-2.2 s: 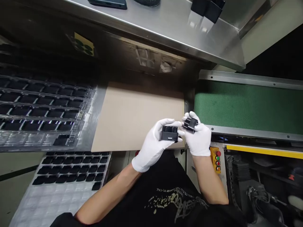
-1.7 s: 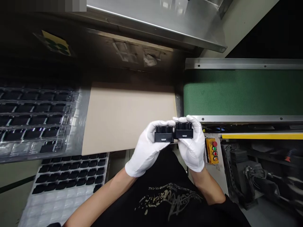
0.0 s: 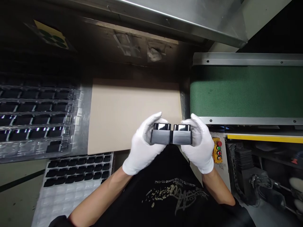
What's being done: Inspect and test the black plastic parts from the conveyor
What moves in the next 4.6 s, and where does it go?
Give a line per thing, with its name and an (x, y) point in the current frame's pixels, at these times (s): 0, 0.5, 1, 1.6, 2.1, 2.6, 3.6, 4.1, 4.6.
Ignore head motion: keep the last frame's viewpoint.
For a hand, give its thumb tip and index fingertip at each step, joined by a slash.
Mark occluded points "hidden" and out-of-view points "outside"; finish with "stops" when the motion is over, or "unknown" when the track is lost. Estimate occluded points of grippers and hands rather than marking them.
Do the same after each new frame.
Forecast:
black plastic part: (161, 134) (161, 134) (152, 130) (153, 121) outside outside outside stops
black plastic part: (182, 135) (180, 135) (175, 160) (176, 165) (195, 145) (202, 147) (216, 151) (206, 145) (212, 146)
left hand: (172, 138)/(162, 116) (173, 141)/(159, 111) (168, 136)/(149, 109) (165, 132)/(150, 106) outside outside (241, 43)/(240, 27) unknown
right hand: (180, 139)/(190, 114) (180, 132)/(182, 109) (181, 161)/(159, 127) (182, 172)/(153, 138) (195, 139)/(194, 121) (204, 142)/(201, 131) (216, 152)/(218, 143) (206, 150)/(212, 139) (223, 145)/(221, 140)

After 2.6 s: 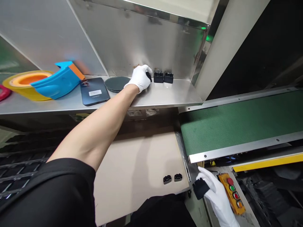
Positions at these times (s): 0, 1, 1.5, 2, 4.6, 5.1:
black plastic part: (149, 76) (155, 79) (155, 79) (155, 79) hidden hidden
black plastic part: (201, 188) (209, 186) (199, 181) (203, 182) hidden hidden
left hand: (153, 76)/(150, 74) (188, 116)/(187, 108) unknown
right hand: (200, 182)/(197, 169) (214, 192)/(213, 180) (208, 192)/(209, 176) (221, 181)/(217, 175) unknown

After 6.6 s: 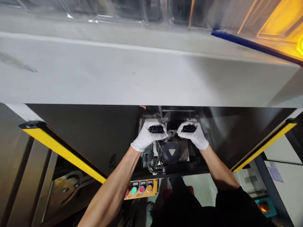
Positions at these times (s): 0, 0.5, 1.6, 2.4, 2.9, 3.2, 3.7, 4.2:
black plastic part: hidden hidden outside outside outside (120, 185) (155, 124) (156, 126)
black plastic part: hidden hidden outside outside (152, 226) (214, 147) (190, 125) (190, 126)
black plastic part: (156, 129) (154, 129) outside outside outside hidden hidden hidden
black plastic part: (189, 128) (189, 126) outside outside stops
left hand: (169, 137)/(165, 133) (169, 134)/(164, 130) outside outside outside (131, 174)/(134, 163) (171, 126)/(164, 126) (170, 129)/(164, 127)
right hand: (178, 133)/(180, 131) (179, 131)/(182, 128) outside outside (154, 206)/(152, 210) (206, 139)/(207, 137) (179, 125)/(183, 125) (179, 127)/(183, 126)

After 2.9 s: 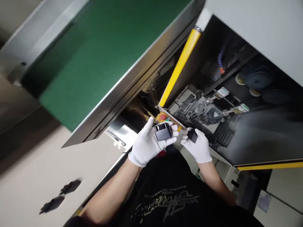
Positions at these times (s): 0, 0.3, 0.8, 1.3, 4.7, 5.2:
black plastic part: (163, 131) (220, 93) (228, 87) (226, 89) hidden hidden
black plastic part: (192, 135) (275, 121) (252, 105) (250, 106) hidden hidden
black plastic part: (52, 204) hidden hidden hidden (47, 207) outside
left hand: (154, 116)/(170, 125) (237, 89)/(227, 90) (238, 96)/(230, 94) (234, 98)/(228, 95) (62, 199)/(62, 199) outside
right hand: (195, 129)/(191, 131) (269, 114)/(268, 116) (240, 101)/(241, 104) (239, 102)/(240, 105) (143, 163)/(147, 158) (143, 143)/(146, 140)

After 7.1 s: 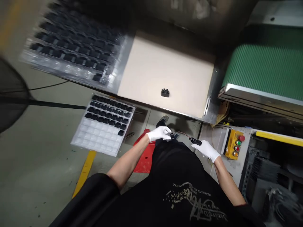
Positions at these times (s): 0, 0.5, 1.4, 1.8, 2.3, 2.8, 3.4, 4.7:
black plastic part: (171, 136) (160, 130) (80, 71) (87, 73) stops
black plastic part: (165, 93) (165, 93) (165, 93) (167, 93) (159, 127) (155, 133) (156, 136) (143, 124)
black air blow gun: (195, 141) (182, 140) (180, 141) (179, 141) (187, 144) (184, 145) (184, 142) (194, 122)
left hand: (172, 139)/(171, 133) (160, 135)/(160, 130) (93, 69)/(94, 72) (169, 98)/(172, 94) (164, 130)/(161, 127) (157, 140)/(155, 133) (158, 142)/(158, 136) (146, 129)/(147, 121)
right hand: (192, 146)/(197, 151) (181, 144)/(186, 146) unknown

